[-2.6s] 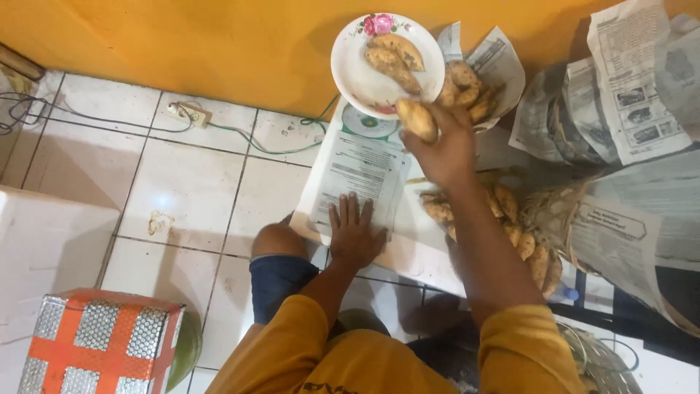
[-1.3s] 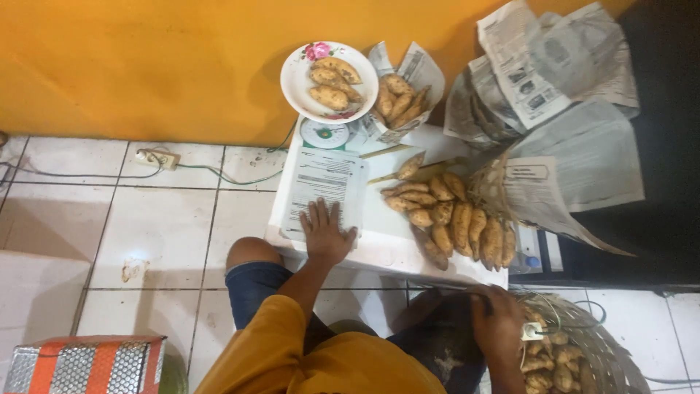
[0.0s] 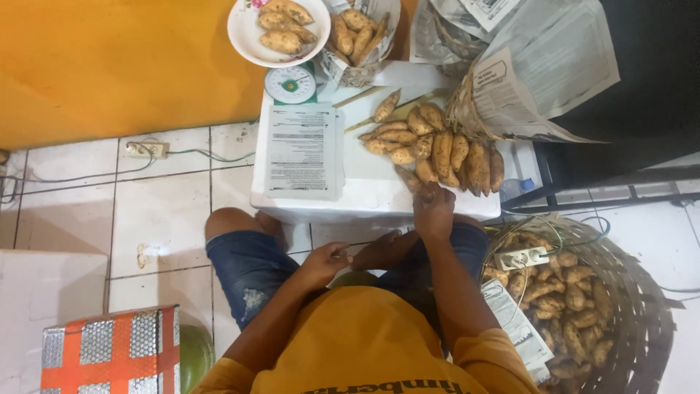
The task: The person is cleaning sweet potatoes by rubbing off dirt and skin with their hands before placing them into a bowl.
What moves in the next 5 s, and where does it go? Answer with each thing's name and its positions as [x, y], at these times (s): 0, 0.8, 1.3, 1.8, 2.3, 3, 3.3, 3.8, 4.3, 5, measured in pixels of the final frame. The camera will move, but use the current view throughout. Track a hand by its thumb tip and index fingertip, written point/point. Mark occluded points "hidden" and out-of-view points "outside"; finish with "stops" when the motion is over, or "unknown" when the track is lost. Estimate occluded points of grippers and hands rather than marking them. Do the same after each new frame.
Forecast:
tapered sweet potato: [495, 170] [500, 175] [513, 186] [407, 196] [374, 199] [349, 188] [353, 191] [357, 191] [357, 194] [348, 198]
left hand: [350, 257]/[346, 245] [344, 250]/[340, 245] [344, 252]/[340, 248] [389, 207]/[385, 189] [359, 182]/[364, 182] [322, 166]/[328, 159] [323, 166]/[329, 160] [332, 175]/[339, 168] [352, 188]/[351, 176] [342, 185]/[342, 178]
right hand: [417, 199]/[430, 184] [497, 181]/[502, 192] [507, 184]/[523, 185] [398, 212]/[418, 194] [368, 214]/[383, 190] [378, 222]/[374, 246] [371, 223]/[375, 204] [370, 215]/[373, 202] [364, 215]/[372, 198] [360, 222]/[370, 208]

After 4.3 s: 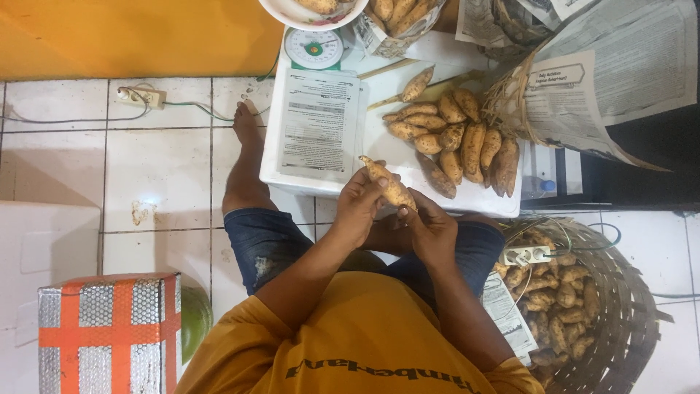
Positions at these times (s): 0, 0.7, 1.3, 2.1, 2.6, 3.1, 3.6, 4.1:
tapered sweet potato: [392, 187] [380, 191] [386, 193] [383, 199] [380, 195] [375, 226] [378, 214] [375, 214]
left hand: [386, 181]/[383, 164] [376, 176]/[375, 167] [389, 187]/[392, 174] [371, 172]/[381, 156] [372, 178]/[380, 163] [368, 171]/[358, 203] [358, 161]/[359, 190] [362, 163]/[360, 192]
right hand: [397, 210]/[406, 191] [390, 216]/[401, 200] [405, 204]/[405, 200] [402, 211]/[392, 199] [392, 218]/[386, 205] [393, 232]/[375, 230] [377, 233]/[383, 212] [370, 227]/[367, 219]

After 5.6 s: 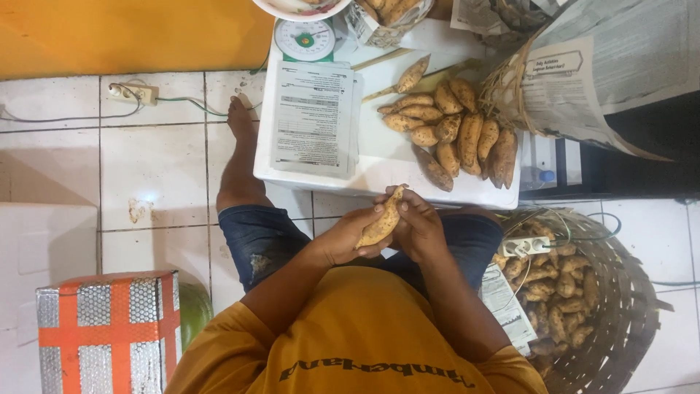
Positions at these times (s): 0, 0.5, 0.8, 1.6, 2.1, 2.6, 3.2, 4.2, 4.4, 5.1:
tapered sweet potato: [382, 223] [391, 223] [384, 220] [385, 201] [389, 207] [374, 205] [392, 214] [371, 199] [386, 211] [398, 213]
left hand: [379, 202]/[394, 225] [394, 205]/[401, 222] [382, 194]/[392, 219] [375, 179]/[388, 210] [398, 195]/[400, 215] [357, 173]/[377, 187] [383, 189]/[394, 219] [358, 173]/[378, 202] [381, 179]/[399, 208] [397, 222]/[401, 215]
right hand: [399, 205]/[388, 188] [406, 181]/[402, 196] [407, 178]/[401, 163] [373, 209]/[409, 162] [411, 168]/[389, 189] [374, 213]/[367, 179] [385, 191]/[388, 192] [422, 219]/[395, 217] [398, 196]/[401, 169] [413, 177]/[395, 177]

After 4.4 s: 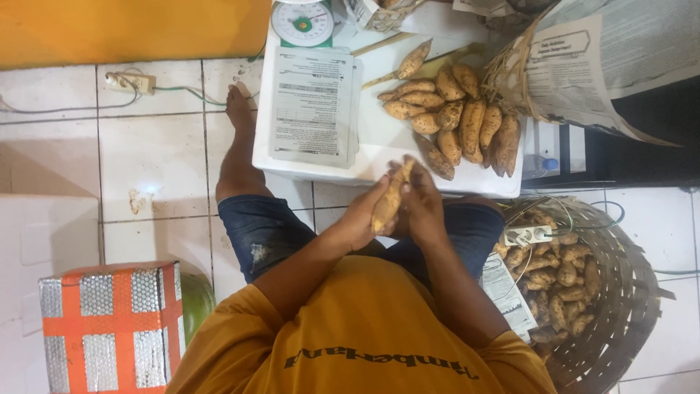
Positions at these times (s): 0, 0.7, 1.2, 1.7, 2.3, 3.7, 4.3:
tapered sweet potato: [389, 200] [402, 203] [395, 187] [402, 208] [389, 182] [383, 202] [395, 211]
left hand: [385, 168]/[402, 198] [400, 212]/[405, 204] [386, 185]/[397, 187] [399, 215]/[404, 199] [387, 190]/[392, 179] [376, 177]/[385, 184] [394, 202]/[400, 201]
right hand: [402, 185]/[405, 157] [417, 165]/[399, 165] [385, 216]/[393, 166] [412, 160]/[394, 185] [402, 188]/[397, 165] [388, 194]/[380, 178] [408, 168]/[404, 183]

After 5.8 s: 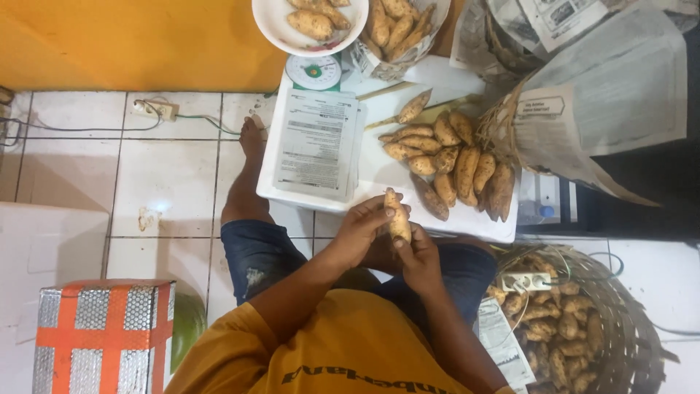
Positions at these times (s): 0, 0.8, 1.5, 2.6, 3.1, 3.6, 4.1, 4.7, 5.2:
tapered sweet potato: [397, 217] [401, 219] [390, 222] [389, 197] [396, 197] [396, 199] [406, 177] [353, 40] [304, 28]
left hand: [395, 211]/[399, 198] [404, 220]/[405, 201] [395, 216]/[393, 202] [369, 180]/[372, 177] [369, 178]/[373, 177] [392, 200]/[388, 197] [360, 215]/[354, 184] [367, 235]/[361, 181] [365, 235]/[359, 185]
right hand: [398, 239]/[395, 230] [406, 231]/[393, 240] [389, 233]/[382, 237] [384, 213]/[403, 199] [393, 213]/[400, 195] [399, 213]/[409, 195] [411, 186]/[411, 193] [344, 53]/[370, 42] [317, 53]/[316, 25]

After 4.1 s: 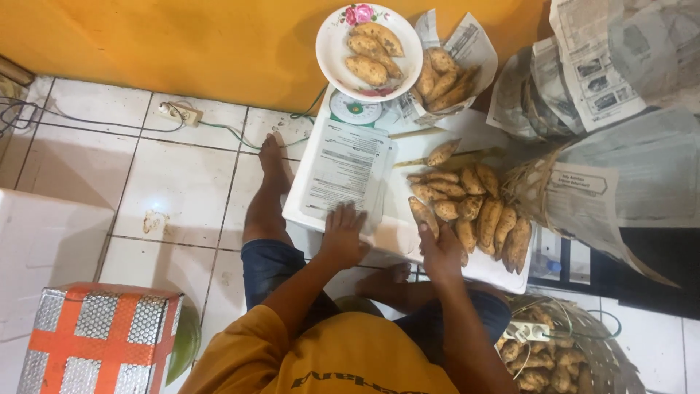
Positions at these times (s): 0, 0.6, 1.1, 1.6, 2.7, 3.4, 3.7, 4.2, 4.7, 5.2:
tapered sweet potato: [423, 216] [395, 85] [346, 65] [350, 72] stops
dirt-speckled sweet potato: [518, 241] [518, 241] [518, 241] [518, 241] [516, 240] [475, 262] [419, 247] [401, 258] [409, 255] [404, 267]
left hand: [368, 244]/[365, 213] [370, 263]/[371, 210] [370, 264]/[368, 214] [367, 267]/[368, 217] [362, 264]/[364, 217] [382, 244]/[385, 216] [419, 232]/[421, 214] [387, 206]/[386, 225] [383, 195]/[387, 222] [403, 211]/[390, 237]
right hand: [425, 225]/[424, 231] [382, 95]/[406, 87] [352, 88]/[354, 62] [375, 136]/[372, 120] [495, 244]/[508, 253] [455, 276]/[467, 269] [407, 269]/[416, 249] [422, 251]/[398, 262] [402, 266]/[412, 242] [417, 262]/[401, 258]

